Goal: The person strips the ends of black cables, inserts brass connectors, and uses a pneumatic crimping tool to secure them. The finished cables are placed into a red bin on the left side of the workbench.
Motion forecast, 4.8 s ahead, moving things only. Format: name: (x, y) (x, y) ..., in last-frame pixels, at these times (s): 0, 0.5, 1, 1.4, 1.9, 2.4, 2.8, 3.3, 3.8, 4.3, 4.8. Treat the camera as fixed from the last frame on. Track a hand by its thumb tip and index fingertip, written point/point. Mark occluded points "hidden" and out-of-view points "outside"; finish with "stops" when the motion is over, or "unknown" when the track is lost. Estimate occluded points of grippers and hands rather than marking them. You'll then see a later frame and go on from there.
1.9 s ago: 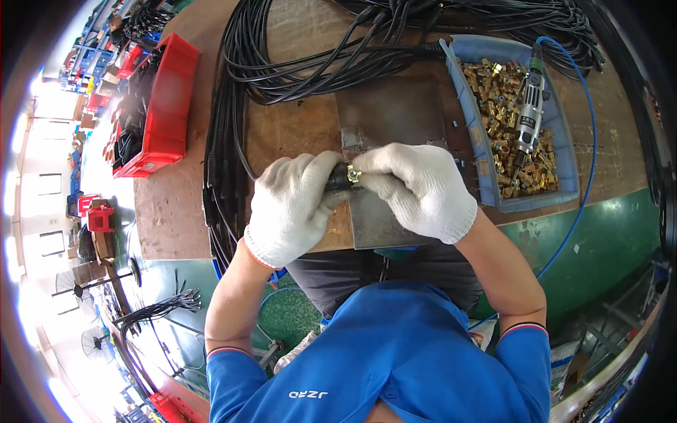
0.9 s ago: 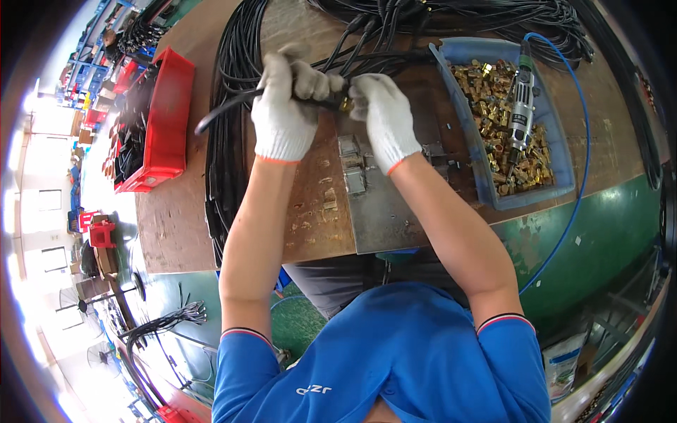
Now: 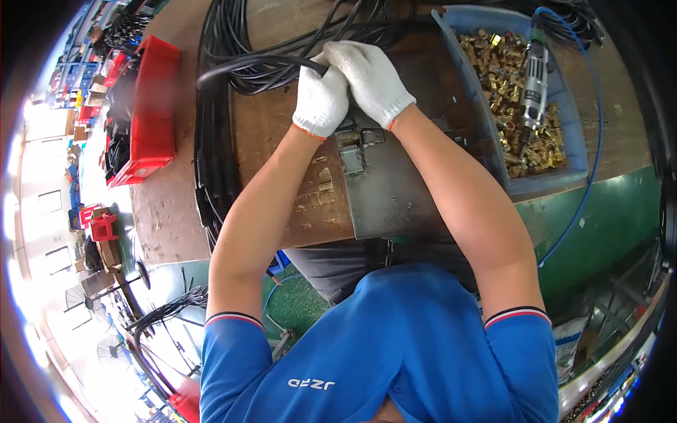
black cable with plug sleeve: (301, 62) (322, 157) (281, 167) hidden hidden hidden hidden hidden hidden hidden hidden
black cable with plug sleeve: hidden hidden hidden hidden (217, 209) (278, 178) (325, 182) (240, 179) (235, 181) (234, 183) (229, 183)
brass connector: hidden hidden hidden hidden hidden hidden hidden hidden hidden (495, 24) (372, 125)
left hand: (340, 58)/(354, 58) (269, 125)/(322, 115) (280, 133)/(333, 119) (320, 174)/(339, 165) (242, 220)/(223, 210) (290, 180)/(270, 159) (315, 189)/(319, 171) (327, 181)/(332, 165) (332, 165)/(340, 140) (329, 171)/(346, 142) (313, 164)/(332, 128)
right hand: (325, 50)/(316, 65) (325, 190)/(324, 142) (316, 197)/(309, 165) (376, 71)/(365, 67) (309, 197)/(305, 190) (315, 218)/(327, 210) (352, 196)/(366, 183) (404, 157)/(412, 153) (516, 57)/(498, 45) (496, 34)/(486, 17) (395, 126)/(375, 110)

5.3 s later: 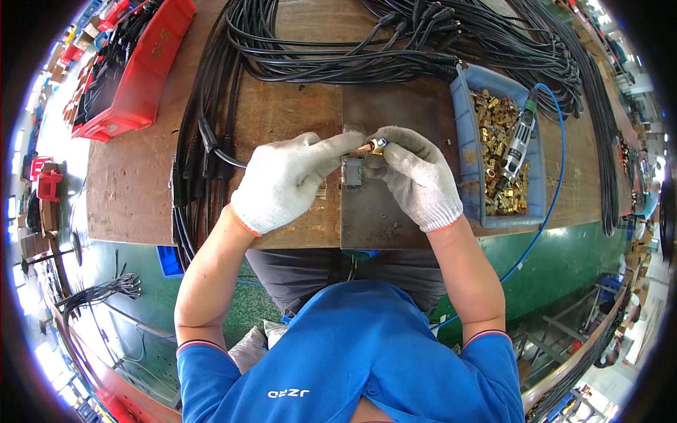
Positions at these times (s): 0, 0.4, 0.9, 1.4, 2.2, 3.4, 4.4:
brass connector: (378, 146) (374, 151) (352, 151) (354, 149) (360, 153) stops
pneumatic tool with blue hose: (519, 144) (519, 144) (519, 144) (519, 144) (519, 144) (438, 103) (393, 88)
left hand: (321, 165)/(356, 134) (323, 170)/(354, 144) (330, 161)/(334, 150) (336, 161)/(341, 148) (335, 159)/(340, 147) (335, 157)/(339, 148) (330, 155)/(340, 147)
right hand: (396, 149)/(380, 133) (388, 154)/(378, 142) (363, 156)/(359, 145) (363, 149)/(362, 141) (435, 127)/(438, 115) (427, 95)/(423, 55) (336, 121)/(339, 99)

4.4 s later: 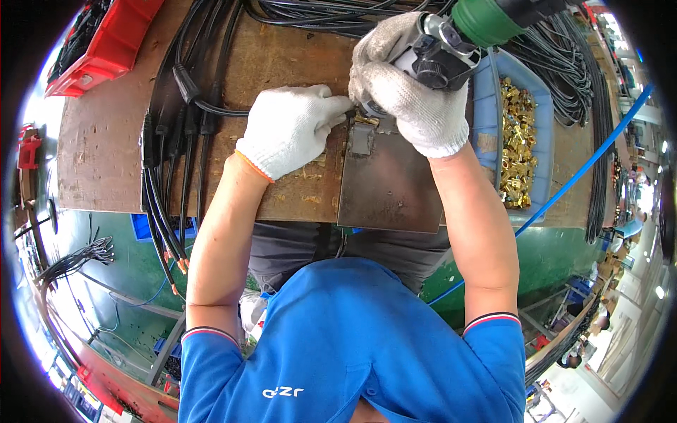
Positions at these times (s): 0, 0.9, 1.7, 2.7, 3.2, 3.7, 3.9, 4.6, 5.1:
black cable with plug sleeve: (224, 112) (212, 106) (226, 102) (288, 70) (319, 115) (322, 122) (321, 128) (339, 136) (352, 119)
brass connector: (366, 118) (377, 106) (394, 109) (439, 88) (409, 129) (400, 137) (390, 145) (375, 141) (371, 119)
pneumatic tool with blue hose: (444, 51) (541, 134) (537, 140) stops
left hand: (333, 116)/(346, 108) (351, 111)/(356, 95) (367, 119)/(368, 99) (226, 82)/(241, 51) (296, 137)/(317, 85) (310, 145)/(317, 94) (311, 150)/(313, 103) (325, 155)/(342, 116) (313, 131)/(363, 77)
right hand: (357, 76)/(369, 50) (542, 99)/(544, 104) (404, 106)/(389, 99) (457, 88)/(436, 76) (410, 143)/(409, 116) (401, 153)/(406, 117) (395, 167)/(402, 138) (386, 150)/(390, 138) (382, 121)/(374, 107)

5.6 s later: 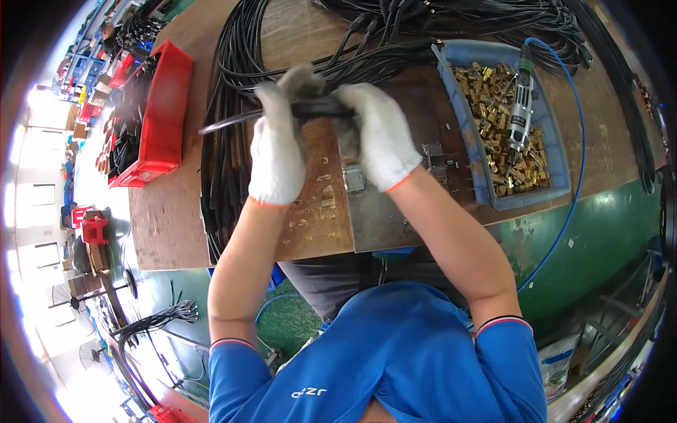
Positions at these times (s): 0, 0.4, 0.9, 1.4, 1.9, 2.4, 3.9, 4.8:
black cable with plug sleeve: (307, 108) (308, 75) (315, 81) (321, 168) (283, 184) hidden hidden hidden
black cable with plug sleeve: hidden hidden hidden hidden hidden hidden (346, 192) (258, 175)
brass connector: hidden hidden hidden (359, 168) (341, 196) hidden hidden hidden
left hand: (266, 79)/(306, 71) (347, 76)/(356, 85) (351, 84)/(363, 86) (273, 140)/(322, 138) (278, 162)/(334, 145) (301, 213)/(295, 202) (336, 201)/(343, 184) (344, 181)/(356, 159)
right hand: (345, 89)/(334, 99) (335, 69)/(322, 80) (338, 77)/(331, 90) (328, 193)/(330, 155) (324, 205)/(322, 176) (390, 138)/(380, 131) (370, 202)/(384, 194) (489, 100)/(478, 83)

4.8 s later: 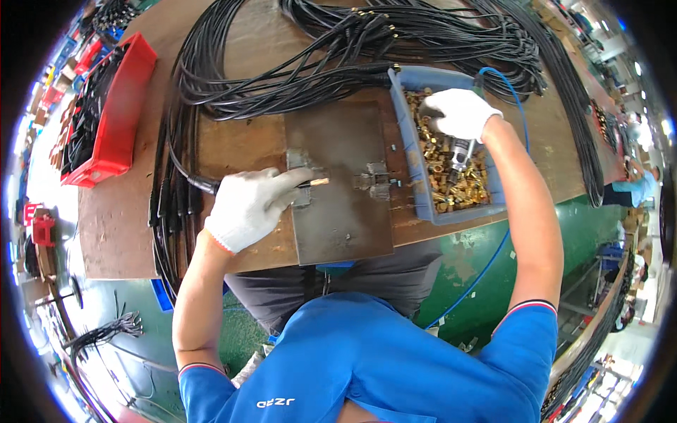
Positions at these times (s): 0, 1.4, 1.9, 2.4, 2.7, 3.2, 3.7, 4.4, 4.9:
brass connector: hidden (332, 169) (321, 176) (311, 175) (301, 172) (300, 173) (307, 173) stops
pneumatic tool with blue hose: (464, 143) (464, 143) (464, 143) (464, 143) (464, 143) (464, 143) (464, 143) (505, 128) (344, 107)
left hand: (291, 195)/(303, 174) (276, 195)/(308, 163) (288, 193)/(299, 174) (288, 188)/(293, 174) (284, 182)/(287, 170) stops
right hand: (436, 123)/(427, 107) (345, 172)/(331, 158) (328, 181)/(323, 169) (317, 182)/(312, 171) (311, 179)/(305, 165) (306, 171)/(307, 163) (328, 156)/(331, 148) (498, 111)/(500, 97) (340, 100)/(327, 74)

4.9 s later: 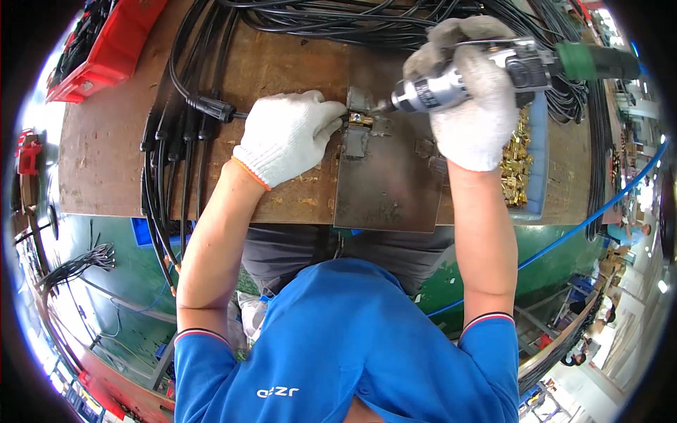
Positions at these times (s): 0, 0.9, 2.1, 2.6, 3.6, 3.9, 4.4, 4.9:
black cable with plug sleeve: (218, 109) (218, 109) (215, 107) (217, 104) (274, 110) (284, 109) (314, 118) (336, 132)
brass connector: (361, 119) (358, 123) (374, 123) (377, 127) (397, 127) (398, 119) (386, 135) (368, 137)
pneumatic tool with blue hose: (497, 74) (426, 59) (528, 128) (529, 136) stops
left hand: (334, 121)/(336, 112) (328, 119)/(339, 111) (347, 124)/(350, 111) (352, 134)/(353, 121) (225, 116)/(247, 74) (252, 124)/(262, 86) (308, 145)/(307, 93) (327, 153)/(343, 106)
right hand: (475, 60)/(473, 27) (347, 84)/(363, 62) (525, 98)/(529, 102) (393, 130)/(385, 115) (406, 133)/(401, 121) (401, 131)/(398, 113) (391, 155)/(396, 137) (379, 151)/(377, 129)

